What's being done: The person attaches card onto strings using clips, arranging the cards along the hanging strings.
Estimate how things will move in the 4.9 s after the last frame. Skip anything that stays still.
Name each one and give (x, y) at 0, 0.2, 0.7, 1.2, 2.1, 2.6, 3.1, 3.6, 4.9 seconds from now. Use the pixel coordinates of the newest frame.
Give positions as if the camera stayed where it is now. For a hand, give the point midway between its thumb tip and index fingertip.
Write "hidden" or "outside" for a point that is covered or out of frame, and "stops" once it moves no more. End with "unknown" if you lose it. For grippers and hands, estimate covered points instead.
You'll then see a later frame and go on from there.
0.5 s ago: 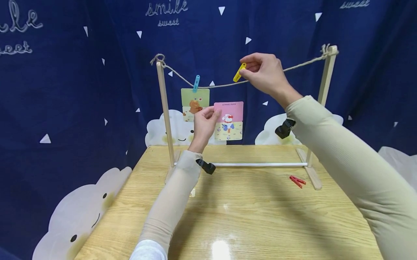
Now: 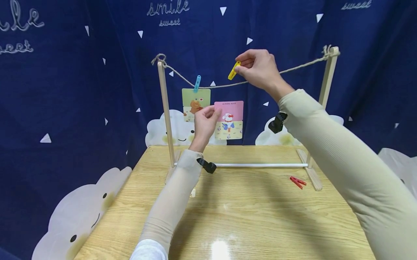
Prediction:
pink cartoon card: (229, 120) (229, 119) (229, 118) (229, 116) (229, 115) (229, 114) (230, 112) (231, 111) (235, 108)
yellow clothespin: (235, 70) (233, 70) (230, 71) (230, 76) (234, 82) (234, 84) stops
left hand: (222, 108) (222, 107) (222, 105) (223, 103) (224, 103) (223, 101) (223, 100) (224, 99) (218, 104)
right hand: (237, 64) (235, 64) (232, 64) (233, 67) (237, 75) (237, 77) (236, 79) (236, 80) (244, 72)

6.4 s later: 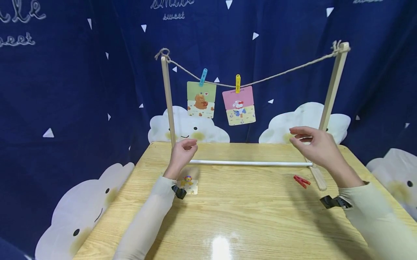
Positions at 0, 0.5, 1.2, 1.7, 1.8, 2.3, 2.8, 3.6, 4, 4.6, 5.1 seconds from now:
red clothespin: (301, 181) (301, 181) (301, 181) (300, 180) (300, 180) (300, 179) (300, 179) (299, 178) (298, 177) (297, 175) (294, 174)
left hand: (199, 143) (195, 154) (192, 164) (192, 170) (193, 170) (192, 172) (192, 172) (191, 172) (193, 171) (195, 169) (195, 167)
right hand: (291, 134) (300, 151) (301, 169) (301, 174) (300, 175) (303, 181) (303, 184) (301, 183) (299, 182) (297, 179) (295, 177)

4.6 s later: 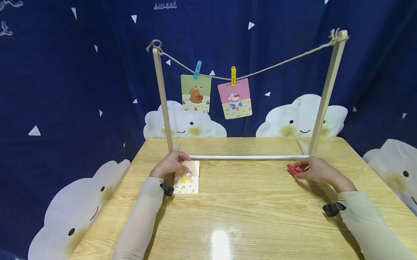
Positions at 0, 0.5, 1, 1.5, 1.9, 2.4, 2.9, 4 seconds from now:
orange lion card: (187, 177) (188, 177) (191, 175) (194, 173) (195, 170) (197, 167) (198, 165) (201, 161)
red clothespin: (295, 169) (291, 168) (289, 167) (288, 165) (288, 164) (288, 163) (287, 161) (287, 157)
left hand: (192, 165) (192, 163) (193, 161) (195, 158) (196, 156) (197, 155) (198, 152) (199, 149)
right hand: (294, 173) (293, 171) (291, 169) (290, 168) (290, 166) (290, 166) (290, 164) (290, 160)

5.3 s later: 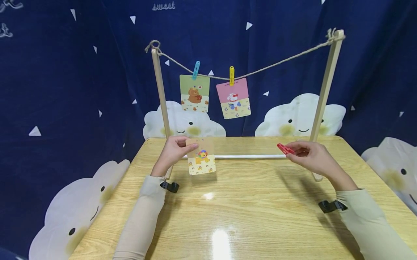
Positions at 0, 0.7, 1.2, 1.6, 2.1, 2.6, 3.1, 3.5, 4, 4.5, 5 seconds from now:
orange lion card: (201, 156) (202, 155) (203, 155) (204, 155) (204, 155) (204, 154) (206, 151) (210, 147) (219, 141) (229, 136) (236, 127)
red clothespin: (286, 149) (287, 145) (287, 143) (287, 143) (287, 143) (289, 141) (289, 138) (289, 134) (289, 125) (292, 108) (293, 87)
left hand: (199, 146) (200, 145) (201, 145) (202, 145) (196, 148) (194, 147) (195, 144) (199, 140) (209, 133) (219, 128) (227, 120)
right hand: (288, 152) (288, 148) (290, 146) (290, 146) (290, 145) (290, 143) (291, 141) (292, 138) (292, 128) (298, 112) (300, 91)

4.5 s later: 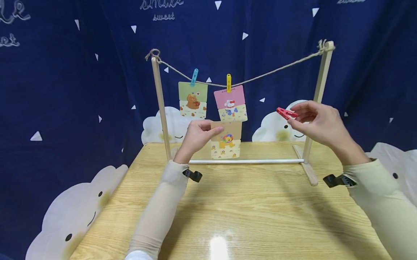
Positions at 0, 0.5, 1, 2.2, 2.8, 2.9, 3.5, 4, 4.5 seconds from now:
orange lion card: (226, 140) (233, 132) (241, 124) (264, 109) (269, 106) (270, 105) (268, 103) stops
red clothespin: (287, 113) (287, 94) (284, 73) (275, 48) (271, 54) (270, 56) (269, 64) (269, 69) (269, 74)
left hand: (216, 132) (224, 125) (234, 116) (257, 102) (266, 96) (266, 96) (264, 94) (265, 93) (265, 89)
right hand: (292, 117) (293, 98) (290, 76) (283, 41) (277, 46) (277, 49) (278, 58) (276, 63) (275, 66)

